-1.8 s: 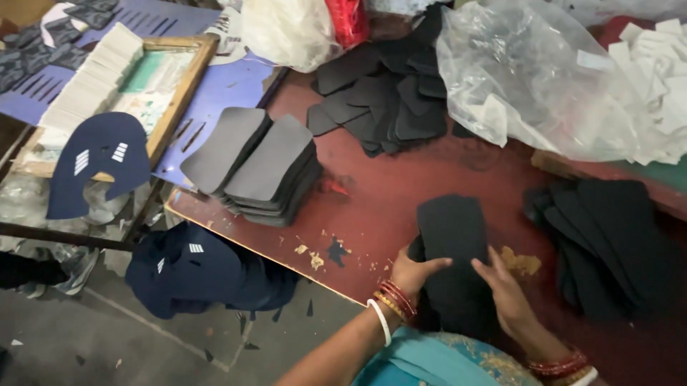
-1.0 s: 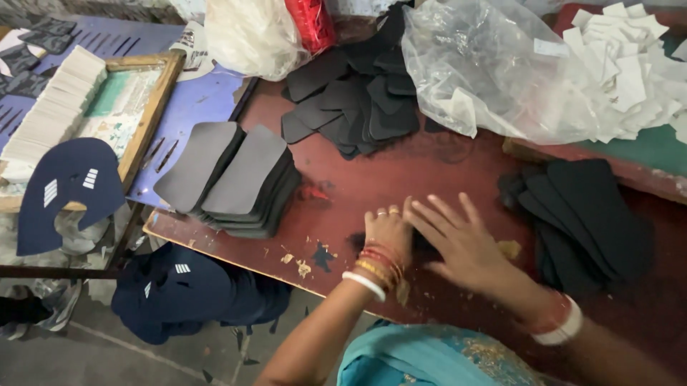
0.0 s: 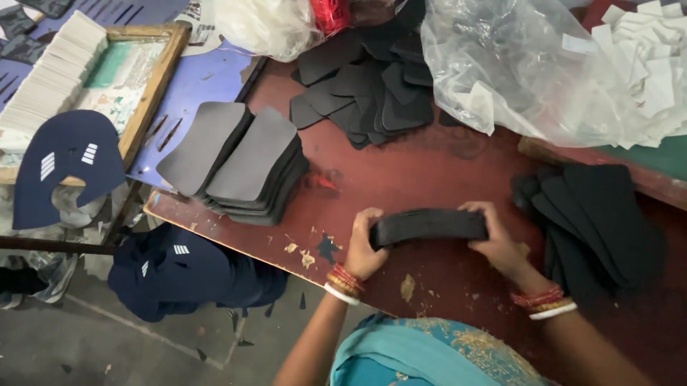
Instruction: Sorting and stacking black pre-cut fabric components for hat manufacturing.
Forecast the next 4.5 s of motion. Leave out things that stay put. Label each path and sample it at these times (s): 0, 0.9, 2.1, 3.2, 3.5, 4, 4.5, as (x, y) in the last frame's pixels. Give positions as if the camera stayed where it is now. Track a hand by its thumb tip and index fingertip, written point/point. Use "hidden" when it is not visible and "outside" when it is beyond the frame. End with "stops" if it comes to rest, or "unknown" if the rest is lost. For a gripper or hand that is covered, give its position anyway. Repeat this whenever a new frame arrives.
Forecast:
stack of black fabric pieces: (429, 226) (209, 120) (196, 140) stops
stack of black fabric pieces: (590, 231) (590, 231) hidden (455, 192) (465, 198) (451, 203) (452, 208)
left hand: (391, 241)/(382, 209) (185, 153)/(173, 139) (315, 195)/(310, 188) (435, 223)/(382, 169) (445, 230)/(446, 174) (422, 222)/(381, 172) (414, 227)/(435, 181)
right hand: (465, 239)/(467, 207) (468, 211)/(462, 194) unknown

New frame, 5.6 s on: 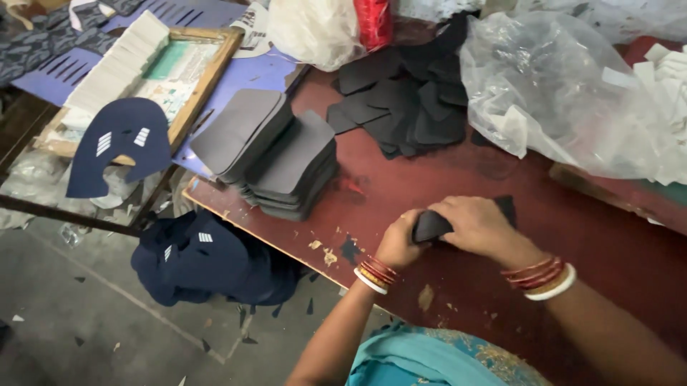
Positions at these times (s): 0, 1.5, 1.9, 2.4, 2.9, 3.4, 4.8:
stack of black fabric pieces: (456, 220) (272, 138) (288, 134) stops
clear plastic bag: (558, 96) (558, 96) (548, 82) (562, 19) (550, 76) stops
bunch of black fabric pieces: hidden hidden hidden (468, 83) (452, 82) (459, 86) (435, 231)
left hand: (428, 243)/(422, 209) (336, 249)/(329, 239) (352, 249)/(343, 247) (345, 257)/(336, 258) (346, 278)/(339, 270) (352, 264)/(344, 258) (424, 237)/(450, 232)
right hand: (443, 239)/(431, 201) (303, 125)/(317, 133) (447, 106)/(459, 112) (559, 69)/(562, 61) (469, 108)/(465, 57) (480, 92)/(491, 80) (492, 238)/(501, 221)

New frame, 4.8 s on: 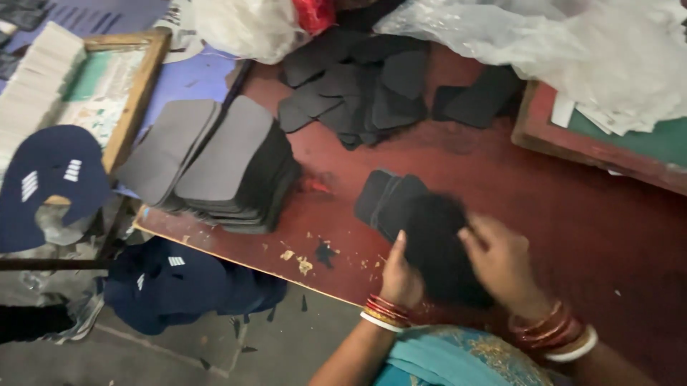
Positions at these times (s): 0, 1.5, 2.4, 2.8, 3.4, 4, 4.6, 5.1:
bunch of black fabric pieces: (413, 225) (394, 231) (354, 238) (350, 246) (405, 243) (391, 232) (342, 247) (367, 254)
black fabric piece: (445, 247) (581, 220) (581, 220) (581, 220) (581, 220) hidden hidden hidden
black fabric piece: hidden (442, 235) (438, 225) (438, 212) (560, 223) (576, 234) (576, 234) hidden
black fabric piece: hidden hidden (396, 236) (397, 245) (473, 237) (507, 213) (542, 203) (542, 203)
black fabric piece: hidden hidden hidden hidden hidden hidden (442, 226) (560, 216)
left hand: (402, 235)/(428, 225) (407, 242)/(415, 230) (345, 254)/(349, 244) (343, 251)/(343, 241) (403, 250)/(405, 234) (406, 248)/(400, 232) (356, 256)/(344, 246) (361, 257)/(360, 240)
right hand: (470, 228)/(477, 209) (473, 239)/(470, 215) (435, 238)/(436, 208) (450, 224)/(452, 211) (561, 232)/(588, 197) (501, 229)/(508, 203) (416, 266)/(426, 229) (572, 220)/(581, 187)

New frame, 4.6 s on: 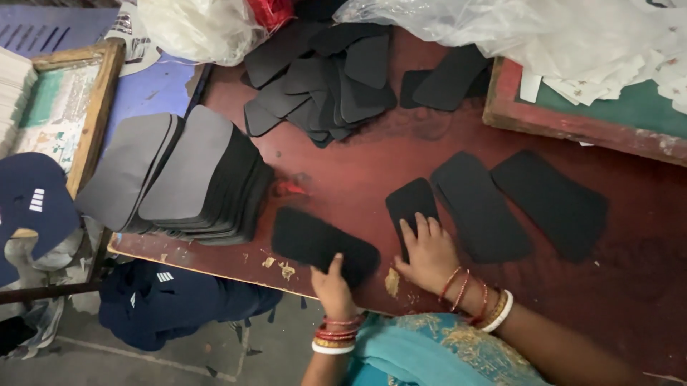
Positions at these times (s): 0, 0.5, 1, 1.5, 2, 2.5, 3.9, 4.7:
bunch of black fabric pieces: (324, 247) (350, 253) (421, 235) (398, 229) (404, 226) (396, 224) (415, 223) (457, 199)
black fabric piece: (415, 214) (533, 187) (545, 205) hidden hidden hidden hidden hidden
black fabric piece: hidden hidden (430, 224) (534, 178) (551, 192) (551, 192) (551, 192) hidden
black fabric piece: hidden hidden hidden hidden (411, 216) (435, 235) (465, 204) (533, 186)
left hand: (338, 255)/(325, 246) (339, 258)/(337, 239) (417, 249)/(418, 237) (391, 237)/(397, 223) (408, 237)/(412, 229) (397, 236)/(407, 229) (402, 232)/(416, 242) (375, 254)/(373, 240)
right hand: (398, 257)/(403, 218) (546, 188)/(552, 153) (459, 216)/(464, 196) (541, 195)/(537, 177) (435, 236)/(445, 208) (454, 220)/(456, 222) (464, 233)/(482, 224) (465, 226)/(471, 188)

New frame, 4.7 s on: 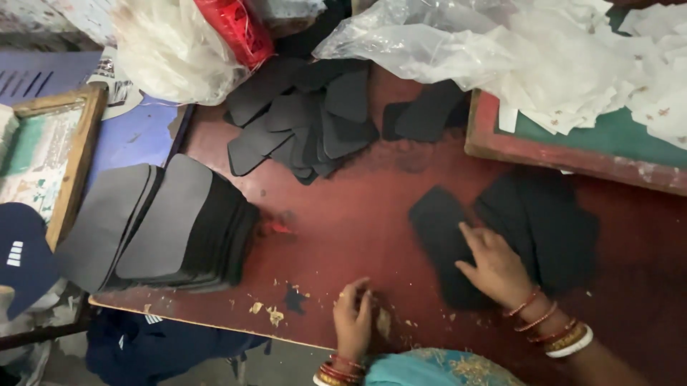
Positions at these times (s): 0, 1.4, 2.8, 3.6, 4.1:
bunch of black fabric pieces: (451, 244) (438, 265) stops
black fabric piece: (429, 110) (426, 247) (427, 270) stops
black fabric piece: (394, 121) (394, 121) (381, 175) (423, 265) (529, 232)
left hand: (370, 293)/(368, 278) (370, 259)/(370, 251) (375, 260)/(375, 253) (399, 268)/(411, 263) (375, 215)/(369, 199)
right hand: (460, 261)/(464, 221) (433, 218)/(434, 200) (397, 185)/(405, 167) (450, 248)/(442, 247) (551, 229)/(553, 195)

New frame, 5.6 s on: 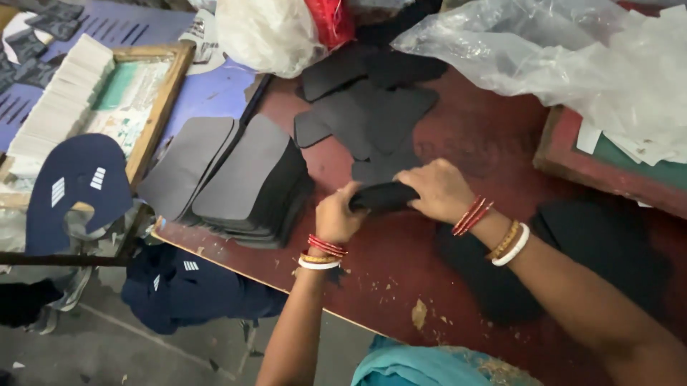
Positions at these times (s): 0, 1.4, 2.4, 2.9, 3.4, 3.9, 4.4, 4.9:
bundle of black fabric pieces: (383, 196) (335, 236) (455, 277) (445, 285) (414, 280) (437, 278) (443, 286) (420, 279)
black fabric piece: hidden hidden (505, 314) (633, 257) (644, 277) (644, 277) hidden hidden
black fabric piece: hidden hidden hidden hidden (500, 277) (508, 254) (508, 254) hidden
black fabric piece: hidden hidden hidden hidden hidden (462, 277) (577, 260) (621, 259)
left hand: (367, 215)/(362, 188) (328, 252)/(337, 222) (455, 290)/(462, 270) (439, 295)/(446, 272) (415, 289)/(427, 272) (447, 296)/(450, 270) (438, 292)/(446, 274) (426, 285)/(428, 265)
right hand: (410, 208)/(394, 177) (361, 222)/(356, 194) (472, 302)/(487, 276) (616, 267)/(621, 267) (526, 273)/(541, 267) (466, 297)/(474, 272) (586, 266)/(604, 249) (513, 267)/(523, 263)

